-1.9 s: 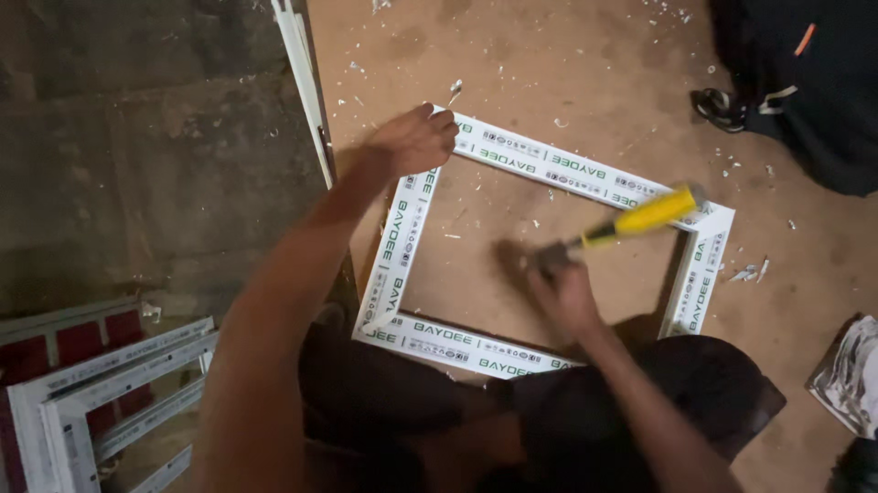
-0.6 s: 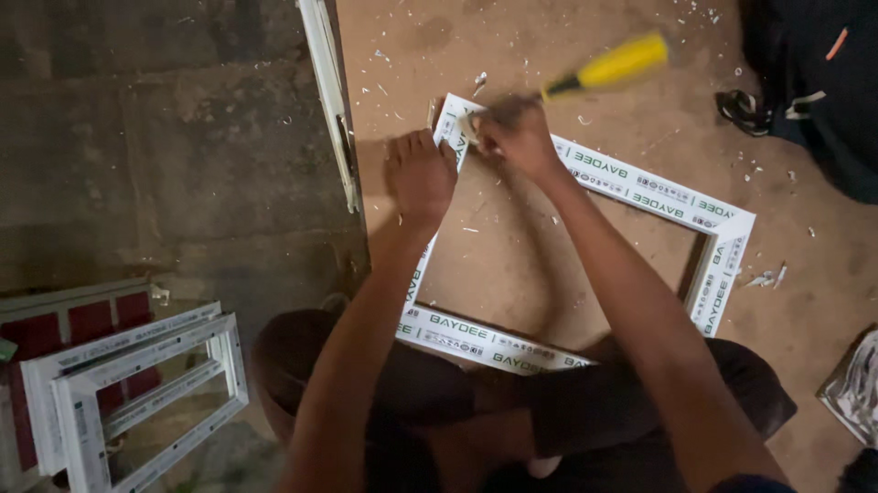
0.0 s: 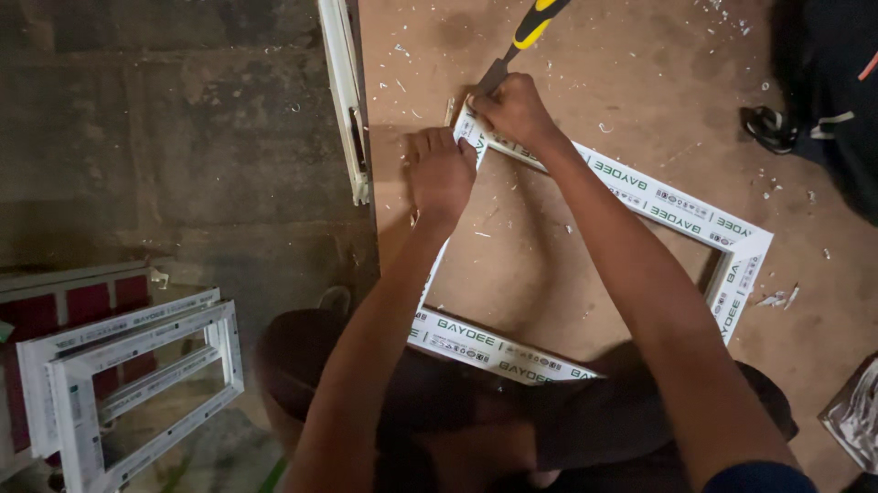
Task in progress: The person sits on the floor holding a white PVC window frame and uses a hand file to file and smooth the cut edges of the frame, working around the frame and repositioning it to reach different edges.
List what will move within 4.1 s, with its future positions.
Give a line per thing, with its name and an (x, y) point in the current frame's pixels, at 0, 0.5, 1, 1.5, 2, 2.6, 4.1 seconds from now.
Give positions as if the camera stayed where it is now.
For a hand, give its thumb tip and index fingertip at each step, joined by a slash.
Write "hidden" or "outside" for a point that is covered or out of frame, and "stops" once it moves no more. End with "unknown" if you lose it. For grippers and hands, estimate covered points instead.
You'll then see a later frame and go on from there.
hand file with yellow and black handle: (517, 48) (530, 85) (570, 408) (527, 452) (567, 399) (521, 214) (521, 215)
left hand: (461, 142)/(445, 137) (460, 139)/(448, 136) (482, 137)/(466, 100) (475, 138)/(458, 111) (476, 128)/(461, 103) (475, 133)/(468, 122) (463, 119)/(454, 96)
right hand: (460, 92)/(471, 112) (478, 138)/(488, 138) (551, 356)/(540, 345) (531, 438)/(517, 403) (574, 416)/(552, 383) (531, 244)/(533, 218) (530, 242)/(536, 215)

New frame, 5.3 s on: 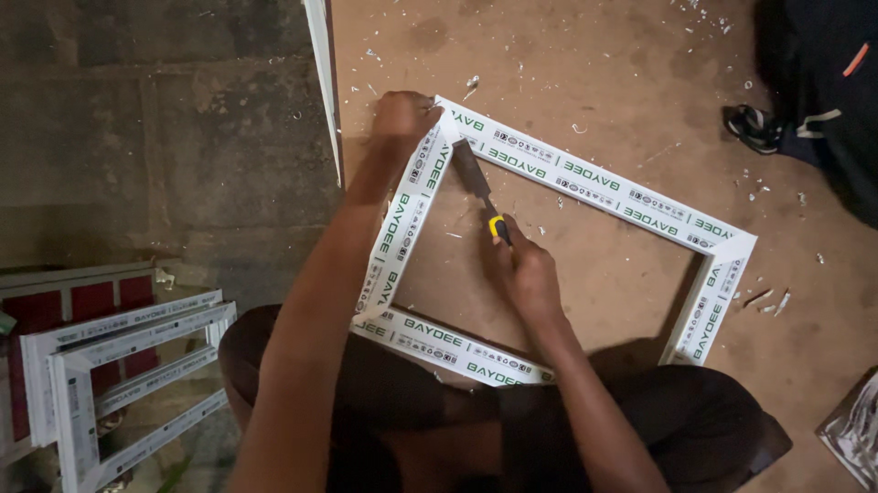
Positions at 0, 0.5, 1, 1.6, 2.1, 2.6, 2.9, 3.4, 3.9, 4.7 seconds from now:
hand file with yellow and black handle: (491, 214) (492, 215) (492, 214) (491, 214) (489, 214) (490, 207) (489, 208) (490, 209) (488, 209) (480, 197)
left hand: (443, 108)/(436, 103) (439, 103)/(430, 109) (436, 101)/(432, 102) (435, 99)/(429, 94) (403, 175)/(389, 156) (405, 176)/(389, 154) (403, 180)/(386, 156) (405, 179)/(389, 155) (398, 176)/(382, 161) (399, 187)/(386, 164)
right hand: (499, 240)/(506, 214) (500, 243)/(505, 214) (501, 241)/(505, 214) (501, 241)/(506, 214) (497, 241)/(503, 215) (492, 223)/(500, 199) (495, 225)/(501, 200) (497, 229)/(502, 206) (492, 224)/(499, 200) (483, 213)/(490, 190)

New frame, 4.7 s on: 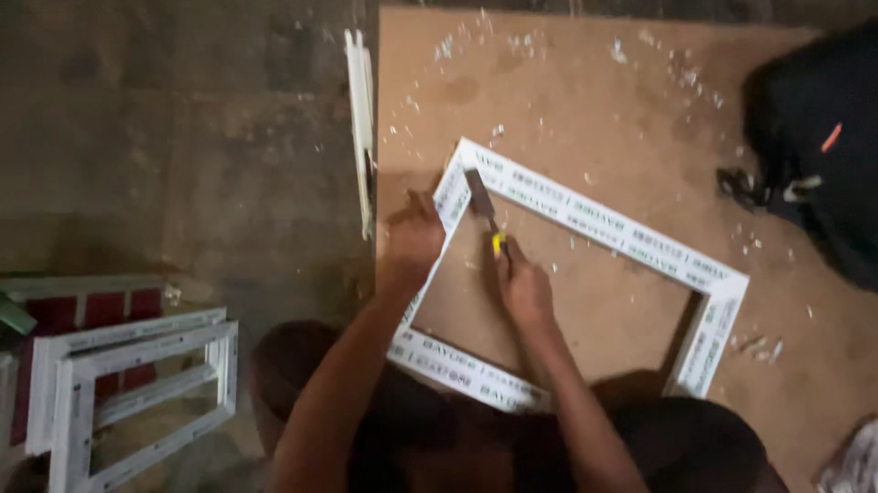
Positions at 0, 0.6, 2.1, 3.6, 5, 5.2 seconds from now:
hand file with yellow and black handle: (497, 236) (491, 217) (504, 230) (513, 213) (567, 316) (525, 319)
left hand: (422, 221)/(412, 200) (429, 228)/(416, 206) (424, 218)/(414, 197) (427, 216)/(418, 197) (470, 150)/(449, 146) (464, 134)/(451, 137)
right hand: (498, 250)/(506, 230) (499, 248)/(504, 230) (509, 252)/(515, 230) (521, 236)/(526, 212) (568, 337)/(568, 324) (537, 349)/(536, 324)

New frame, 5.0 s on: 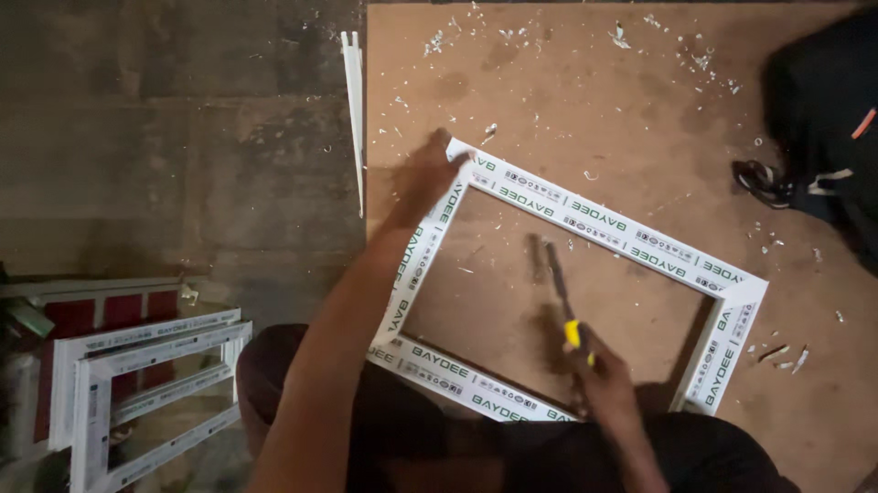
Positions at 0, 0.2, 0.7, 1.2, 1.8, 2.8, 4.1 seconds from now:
hand file with yellow and black handle: (569, 320) (524, 324) (544, 290) (522, 233) (518, 228) (512, 227) (579, 334)
left hand: (465, 148)/(444, 144) (459, 131)/(446, 134) (465, 200)/(467, 165) (469, 204)/(452, 161) (470, 203)/(452, 160) (470, 200)/(450, 158) (485, 288)/(485, 259)
right hand: (569, 343)/(570, 328) (536, 356)/(536, 329) (554, 318)/(559, 292) (533, 258)/(539, 232) (526, 253)/(533, 229) (519, 252)/(529, 229) (581, 366)/(582, 335)

